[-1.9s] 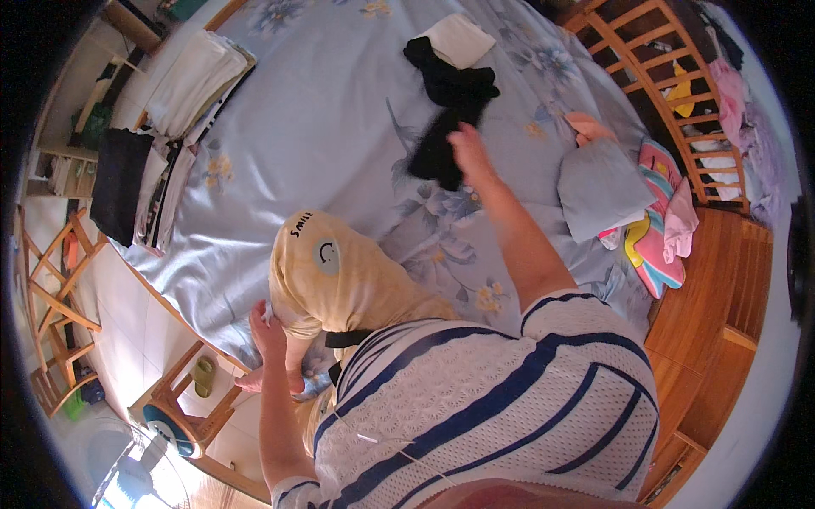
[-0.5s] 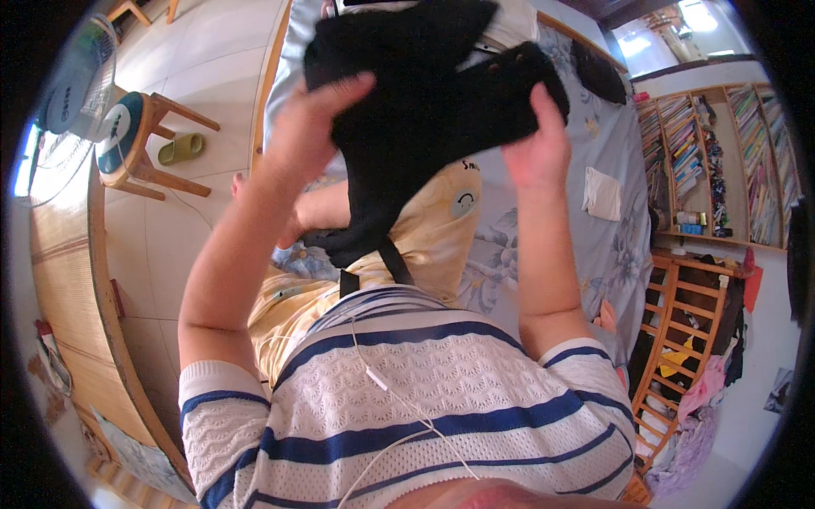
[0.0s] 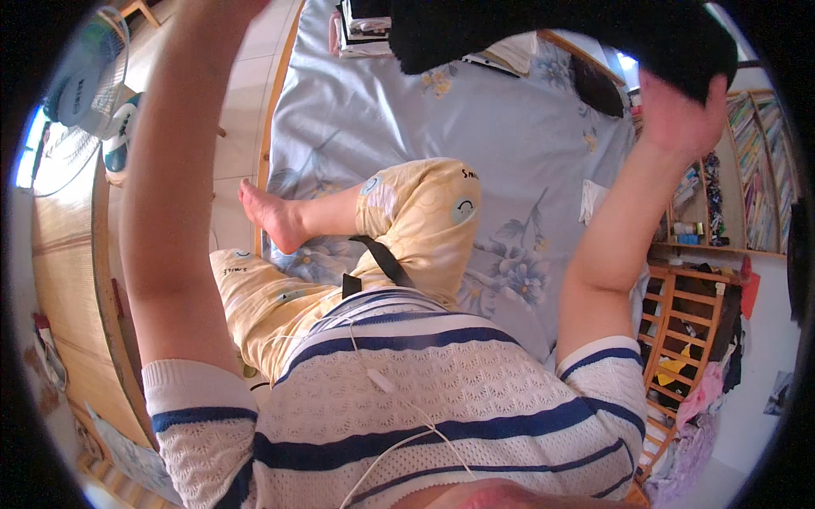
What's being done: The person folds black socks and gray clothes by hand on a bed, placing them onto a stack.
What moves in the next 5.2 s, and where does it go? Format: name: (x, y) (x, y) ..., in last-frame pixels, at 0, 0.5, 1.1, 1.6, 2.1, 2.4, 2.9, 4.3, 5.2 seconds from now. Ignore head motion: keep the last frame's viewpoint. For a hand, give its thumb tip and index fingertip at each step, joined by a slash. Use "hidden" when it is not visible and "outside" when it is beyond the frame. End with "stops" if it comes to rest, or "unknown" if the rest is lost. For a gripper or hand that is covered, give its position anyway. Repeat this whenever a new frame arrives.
black garment: (535, 19) (412, 174) (392, 168) (403, 157) (411, 166) (408, 167) (405, 168) (408, 166) (406, 161)
left hand: outside (338, 190)/(339, 184) (338, 196)/(337, 191) (336, 191)/(338, 189) (331, 195)/(334, 193) (335, 193)/(334, 192) (328, 186)/(340, 194) (309, 192)/(283, 174) (336, 190)/(341, 174)
right hand: (717, 82)/(698, 39) (505, 231)/(499, 239) (403, 175)/(418, 153) (360, 176)/(359, 163) (347, 181)/(342, 169) (340, 183)/(337, 170) (353, 198)/(335, 174) (355, 196)/(349, 187) (472, 220)/(477, 206)

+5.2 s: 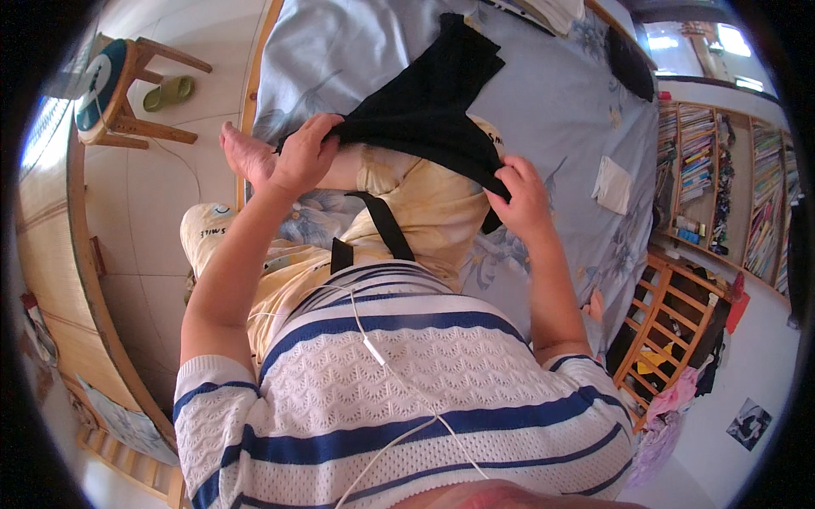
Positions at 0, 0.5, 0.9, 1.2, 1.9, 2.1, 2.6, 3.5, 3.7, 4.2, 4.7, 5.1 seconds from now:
black garment: (423, 112) (423, 120) (436, 109) (430, 114) (423, 140) (426, 142) (433, 116) (701, 88) (696, 117) (475, 88) (491, 80) (480, 81)
left hand: (334, 139)/(342, 120) (335, 144)/(342, 129) (335, 101)/(339, 102) (338, 118)/(341, 112) (349, 148)/(358, 132) (351, 183)/(360, 164) (336, 131)/(349, 111) unknown
right hand: (491, 189)/(499, 175) (513, 215)/(517, 203) (577, 171)/(572, 162) (565, 189)/(558, 179) (573, 197)/(570, 190) (574, 189)/(569, 186) (594, 156)/(588, 146) (779, 230)/(783, 234) (730, 228)/(737, 227) (514, 212)/(516, 199) (577, 98)/(578, 98) (556, 87)/(555, 93)

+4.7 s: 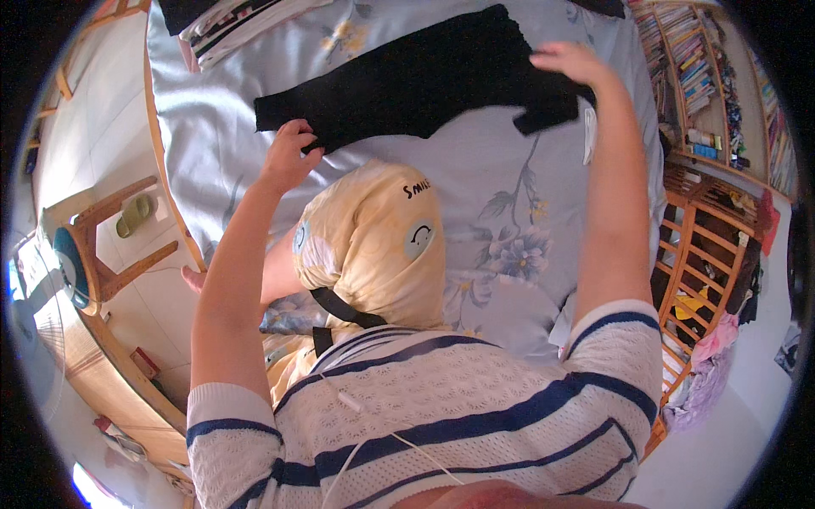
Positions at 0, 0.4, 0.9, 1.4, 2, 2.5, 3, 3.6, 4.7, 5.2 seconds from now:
black garment: (414, 87) (404, 88) (393, 97) (390, 98) (390, 101) (391, 100) (392, 103) (386, 104) (478, 57) (456, 64)
left hand: (318, 153)/(314, 142) (328, 152)/(321, 139) (305, 178)/(301, 166) (317, 164)/(308, 153) (348, 144)/(328, 134) (357, 151)/(347, 145) (368, 153)/(347, 151) (357, 151)/(338, 143) (479, 61)/(493, 25) (416, 86)/(409, 96)
right hand: (533, 62)/(536, 58) (505, 51)/(507, 57) (496, 27)/(502, 33) (510, 37)/(508, 44) (498, 40)/(502, 47) (496, 40)/(511, 47) (515, 34)/(527, 40) (430, 64)/(452, 42) (480, 82)/(470, 78) (461, 99)/(448, 97)

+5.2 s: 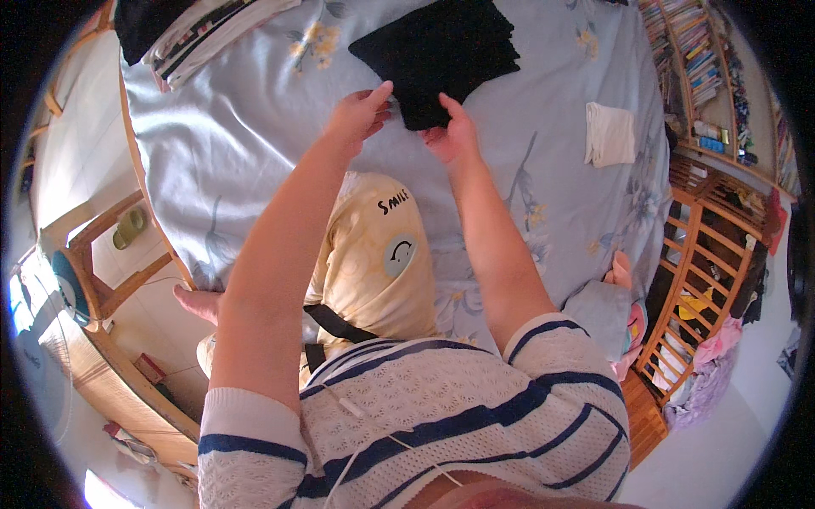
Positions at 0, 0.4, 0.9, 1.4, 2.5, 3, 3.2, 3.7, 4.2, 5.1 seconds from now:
black garment: (433, 57) (374, 93) (345, 100) (344, 102) (362, 105) (361, 106) (367, 104) (366, 103) (363, 109) (350, 106)
left hand: (390, 87)/(386, 96) (331, 125)/(314, 126) (318, 134)/(288, 133) (395, 56)/(375, 51) (358, 54)/(356, 32) (339, 78)/(336, 64) (368, 74)/(362, 64) (365, 61)/(354, 57) (375, 62)/(357, 47) (289, 104)/(262, 93)
right hand: (441, 95)/(429, 94) (409, 122)/(397, 124) (402, 57)/(418, 48) (392, 69)/(399, 57) (400, 55)/(393, 44) (414, 46)/(429, 38) (399, 56)/(413, 50) (406, 60)/(411, 31) (395, 31)/(399, 26) (407, 29)/(420, 36)

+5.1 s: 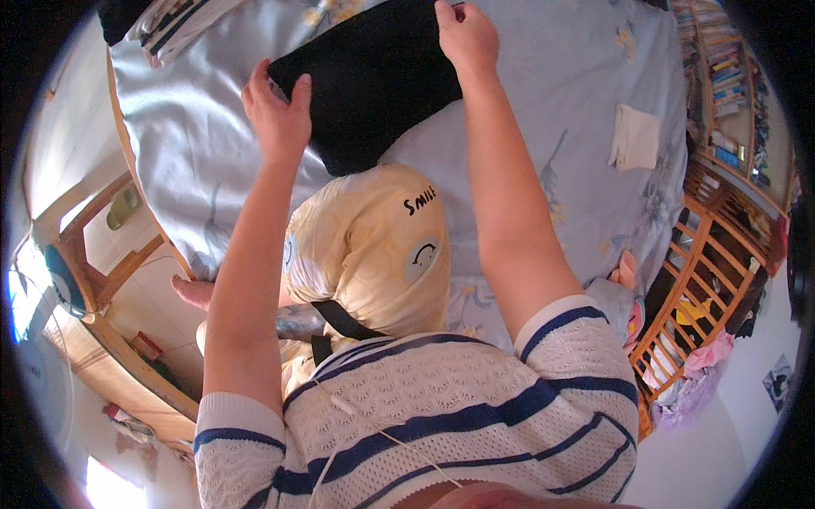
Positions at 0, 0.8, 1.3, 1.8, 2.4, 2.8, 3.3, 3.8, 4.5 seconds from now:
black garment: (372, 83) (370, 80) (371, 71) (373, 80) (379, 61) (402, 91) hidden outside hidden
left hand: (302, 77)/(270, 64) (314, 53)/(279, 54) (382, 96)/(359, 50) (333, 81)/(301, 51) (359, 102)/(354, 109) (353, 80)/(379, 87) (399, 218)/(395, 187) (402, 224)/(405, 192) (383, 216)/(389, 191)
right hand: (443, 4)/(455, 13) (451, 4)/(465, 10) (439, 9)/outside (463, 21)/(483, 11) (429, 57)/(402, 60) (487, 38)/(459, 30) unknown

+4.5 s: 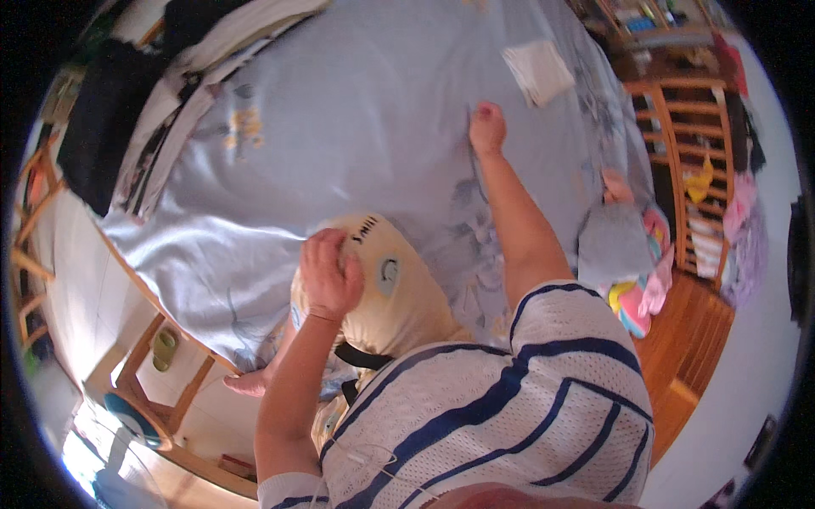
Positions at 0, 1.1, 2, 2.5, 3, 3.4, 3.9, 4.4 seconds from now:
gray garment: (613, 242) (613, 242) (542, 170) (424, 150) stops
white patterned garment: hidden (617, 301) (617, 301) (611, 262) (603, 229) (672, 156) (540, 149) (540, 149)
bright pink-red garment: hidden (622, 297) (622, 297) (623, 228) (636, 250) (616, 210) (616, 210) (597, 144)
peach garment: (616, 186) (616, 186) (616, 186) (616, 186) (619, 181) (603, 246) (603, 246) (589, 198)
small cream cloth: hidden hidden (633, 274) (612, 253) (624, 212) (624, 200) stops
left hand: (349, 257)/(342, 236) (332, 277)/(324, 252) (326, 269)/(316, 245) (336, 272)/(327, 249) (341, 272)/(331, 250) (337, 272)/(329, 252) (340, 272)/(332, 249) (342, 260)/(334, 239)
right hand: (478, 112)/(480, 107) (468, 286)/(470, 279) (572, 174)/(570, 169) (605, 267)/(606, 270) (622, 219)/(622, 219) (704, 179)/(709, 176) (652, 110)/(646, 107) (569, 169)/(578, 162)

